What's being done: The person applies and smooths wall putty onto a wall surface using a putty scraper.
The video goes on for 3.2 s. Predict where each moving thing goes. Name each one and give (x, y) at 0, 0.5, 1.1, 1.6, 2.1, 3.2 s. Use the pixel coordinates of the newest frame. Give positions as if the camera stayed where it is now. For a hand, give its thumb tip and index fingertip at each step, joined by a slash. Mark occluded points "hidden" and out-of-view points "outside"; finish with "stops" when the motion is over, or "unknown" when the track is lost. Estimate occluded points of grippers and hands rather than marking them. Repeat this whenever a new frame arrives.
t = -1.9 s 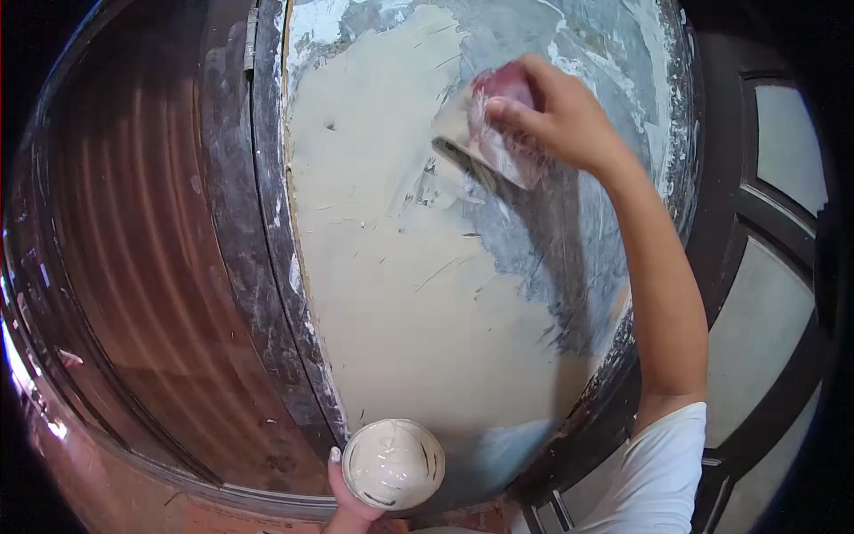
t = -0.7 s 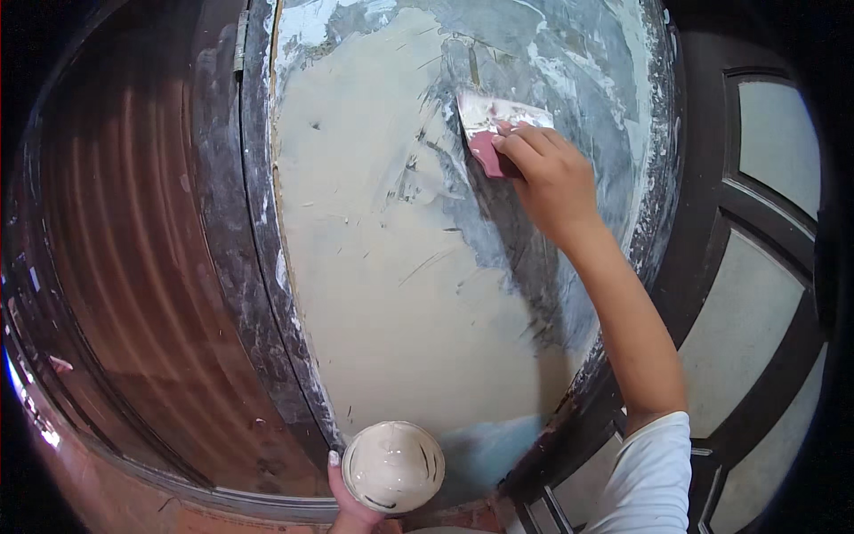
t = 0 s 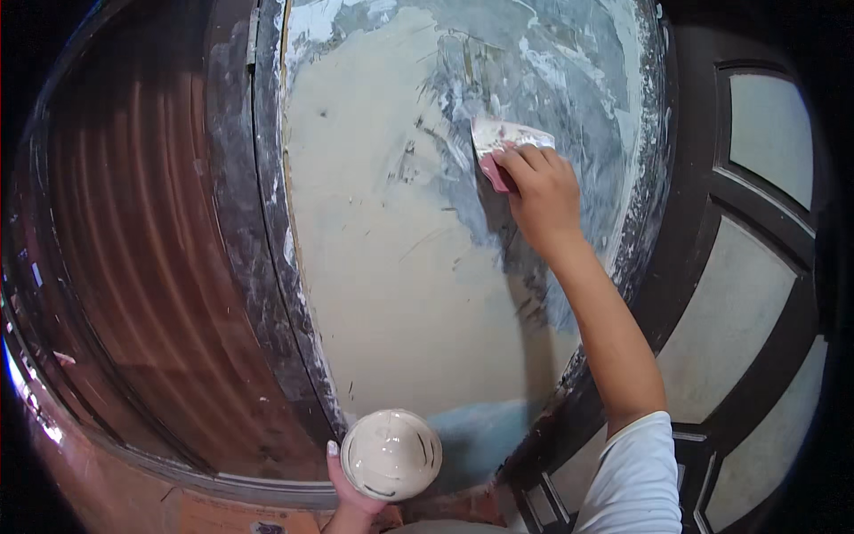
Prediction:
pink putty scraper: (504, 147) (499, 330) (423, 402) (413, 400) (425, 402) (454, 282)
round tub of putty: (391, 455) (387, 454) (376, 449) (373, 443) (368, 435) (361, 425)
left hand: (330, 444)/(376, 420) (319, 441)/(369, 419) (302, 442)/(355, 419) (299, 442)/(352, 415) (296, 442)/(344, 409) (289, 431)/(336, 396)
right hand: (518, 176)/(506, 159) (510, 336)/(514, 309) (441, 382)/(419, 377) (427, 375)/(404, 376) (447, 393)/(425, 367) (455, 286)/(475, 260)

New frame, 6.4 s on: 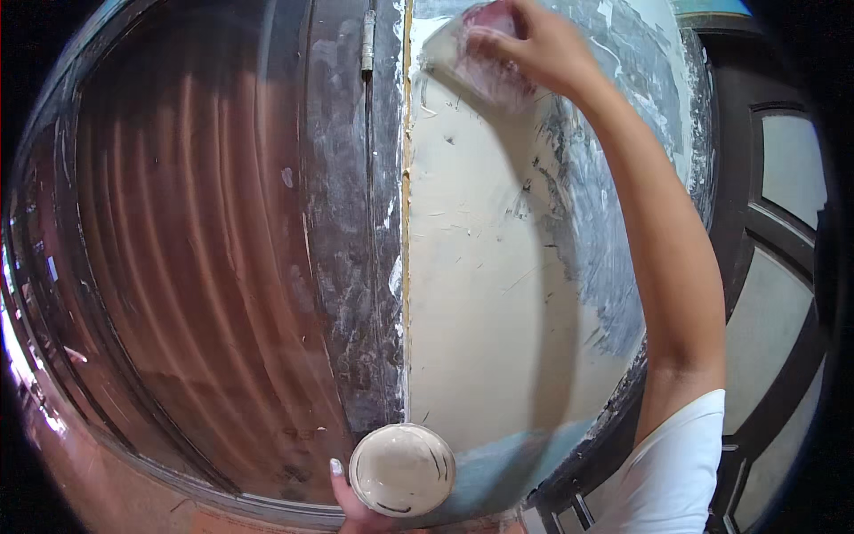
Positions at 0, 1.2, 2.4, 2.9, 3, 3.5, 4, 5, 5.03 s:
pink putty scraper: (480, 56) (438, 261) (476, 377) (452, 446) (460, 473) (490, 377) (532, 360) (579, 324) (567, 323)
round tub of putty: (402, 470) (408, 479) outside outside outside outside outside outside outside
left hand: (329, 462)/(384, 440) (336, 469)/(397, 447) outside/(419, 532) outside outside outside/(364, 519) outside/(367, 521) outside/(375, 516) outside/(378, 516)
right hand: (475, 29)/(505, 12) (448, 267)/(453, 234) (493, 407)/(475, 393) (457, 466)/(445, 458) (463, 484)/(450, 474) (490, 405)/(483, 389) (533, 391)/(527, 375) (582, 360)/(584, 336) (573, 362)/(573, 338)

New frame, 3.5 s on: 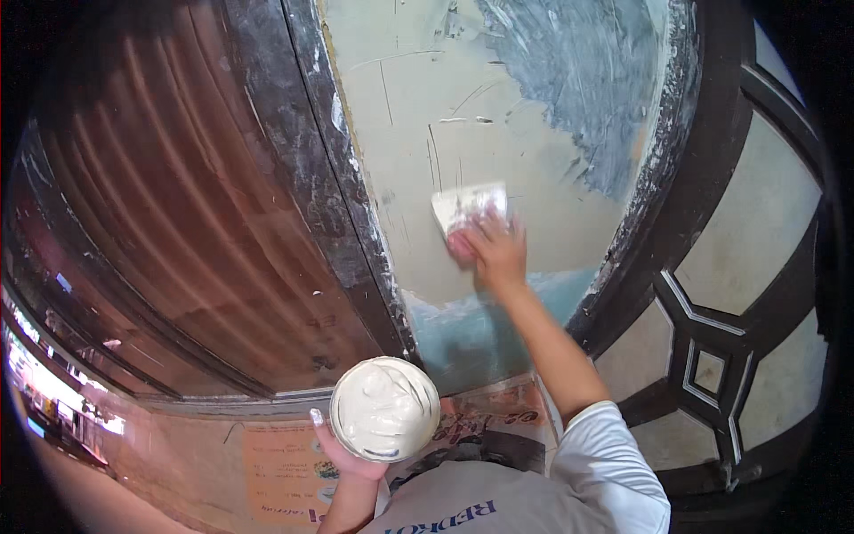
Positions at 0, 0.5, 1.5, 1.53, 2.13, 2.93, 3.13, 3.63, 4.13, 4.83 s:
pink putty scraper: (470, 215) (505, 190) (550, 150) (536, 149) (576, 271) (600, 265) (534, 283) (580, 242) (595, 249) (419, 134)
round tub of putty: (384, 409) (387, 408) (396, 405) (398, 404) (407, 401) (410, 402) (409, 400) (411, 407) (399, 412) (380, 413)
left hand: (312, 411)/(360, 379) (314, 413)/(360, 379) (326, 408)/(370, 373) (327, 408)/(372, 373) (338, 403)/(382, 370) (343, 403)/(383, 370) (342, 402)/(380, 370) (344, 409)/(385, 375) (330, 418)/(372, 383) (313, 415)/(356, 385)
right hand: (475, 246)/(464, 229) (513, 225)/(501, 205) (560, 189)/(558, 162) (549, 191)/(545, 164) (578, 290)/(578, 276) (593, 276)/(601, 266) (535, 299)/(542, 283) (567, 257)/(577, 241) (586, 261)/(594, 248) (424, 183)/(406, 163)

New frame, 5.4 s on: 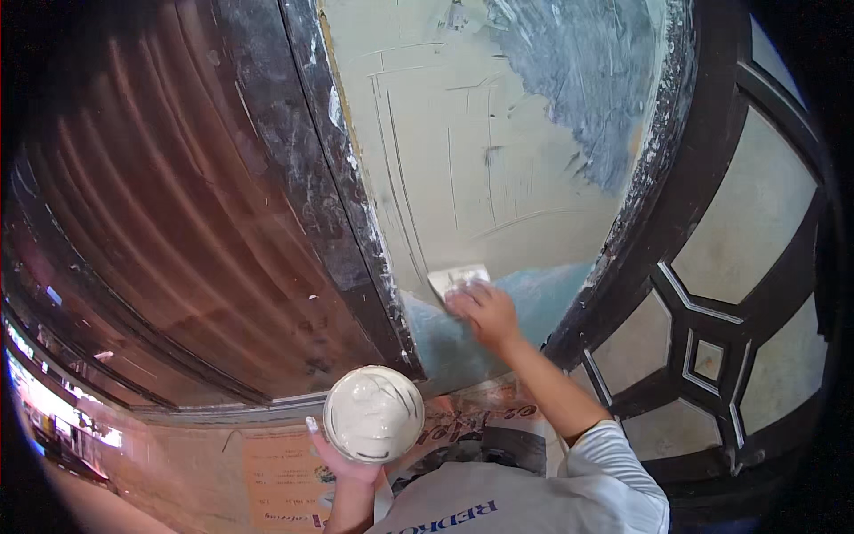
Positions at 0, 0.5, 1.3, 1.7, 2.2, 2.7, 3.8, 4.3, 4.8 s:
pink putty scraper: (459, 286) (425, 281) (435, 259) (431, 236) (462, 305) (484, 156) (556, 273) (554, 302) (535, 282)
round tub of putty: (374, 415) (370, 423) (366, 424) (368, 423) (372, 424) (389, 414) (443, 403) (469, 393) (474, 382)
left hand: (309, 419)/(348, 387) (304, 430)/(342, 396) (298, 434)/(337, 400) (299, 431)/(340, 398) (305, 431)/(345, 396) (320, 420)/(364, 385) (378, 414)/(418, 376) (405, 403)/(443, 366) (417, 402)/(443, 360)
right hand: (466, 312)/(453, 300) (425, 309)/(417, 298) (426, 288)/(419, 276) (431, 278)/(423, 267) (458, 324)/(453, 314) (480, 202)/(474, 184) (554, 295)/(550, 284) (555, 317)/(551, 304) (557, 282)/(546, 273)

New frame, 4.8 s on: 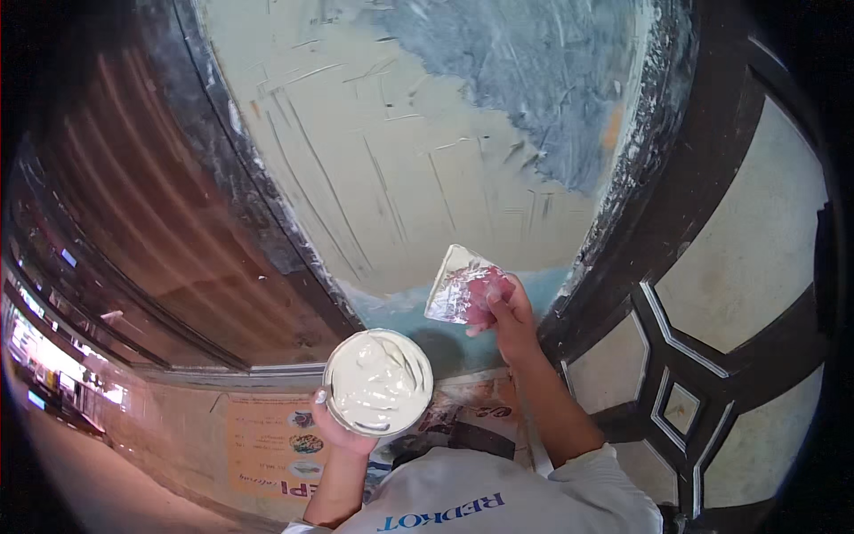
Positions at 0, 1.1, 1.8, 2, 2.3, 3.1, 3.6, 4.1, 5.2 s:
pink putty scraper: (467, 288) (406, 317) (388, 339) (385, 342) (379, 341) (364, 347) (313, 355) (278, 371) (336, 320)
round tub of putty: (379, 382) (321, 378) (312, 383) (311, 384) (311, 387) (307, 386) (310, 382) (291, 380) (290, 377)
left hand: (314, 389)/(355, 355) (267, 383)/(309, 350) (258, 388)/(298, 355) unknown
right hand: (490, 291)/(484, 279) (427, 326)/(427, 314) (409, 345)/(407, 334) (403, 343)/(406, 328) (398, 344)/(400, 336) (392, 352)/(391, 345) (348, 357)/(335, 334) (313, 394)/(282, 386) (353, 321)/(354, 308)

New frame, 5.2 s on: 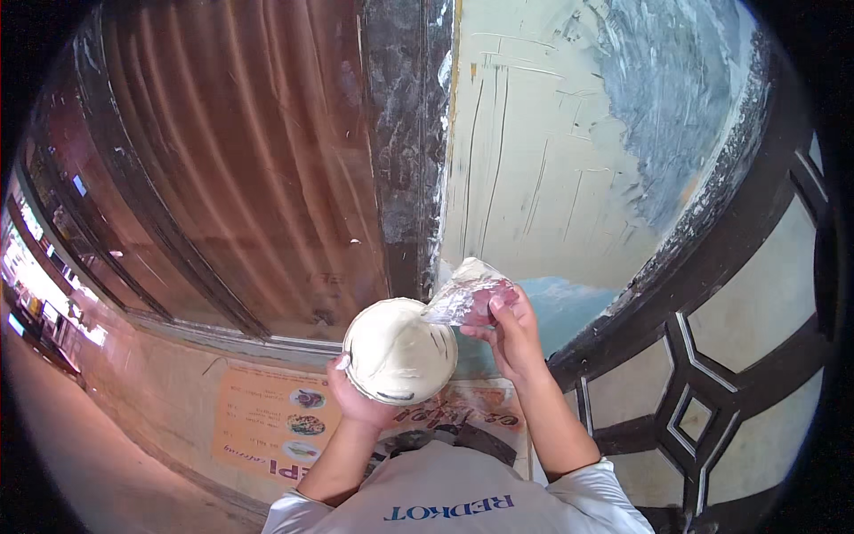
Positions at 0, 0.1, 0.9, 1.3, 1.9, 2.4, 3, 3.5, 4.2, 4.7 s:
pink putty scraper: (470, 296) (476, 296) (505, 126) (510, 79) (521, 94) (474, 274) (511, 276) (503, 157) (553, 149) (534, 282)
round tub of putty: (399, 351) (397, 351) (354, 349) (350, 342) (353, 344) (352, 351) (357, 356) (363, 356) (362, 357) (371, 356)
left hand: (339, 353)/(384, 321) (339, 352)/(383, 321) (301, 349)/(341, 320) (296, 341)/(332, 314) (300, 341)/(337, 316) (303, 347)/(337, 324) (306, 349)/(341, 327) (314, 350)/(349, 328) (311, 351)/(347, 330) (321, 350)/(356, 327)
right hand: (492, 299)/(488, 288) (492, 302)/(487, 286) (500, 166)/(492, 143) (505, 128)/(496, 98) (504, 132)/(502, 107) (467, 297)/(465, 285) (500, 295)/(501, 276) (484, 202)/(484, 180) (534, 193)/(535, 171) (525, 307)/(524, 288)

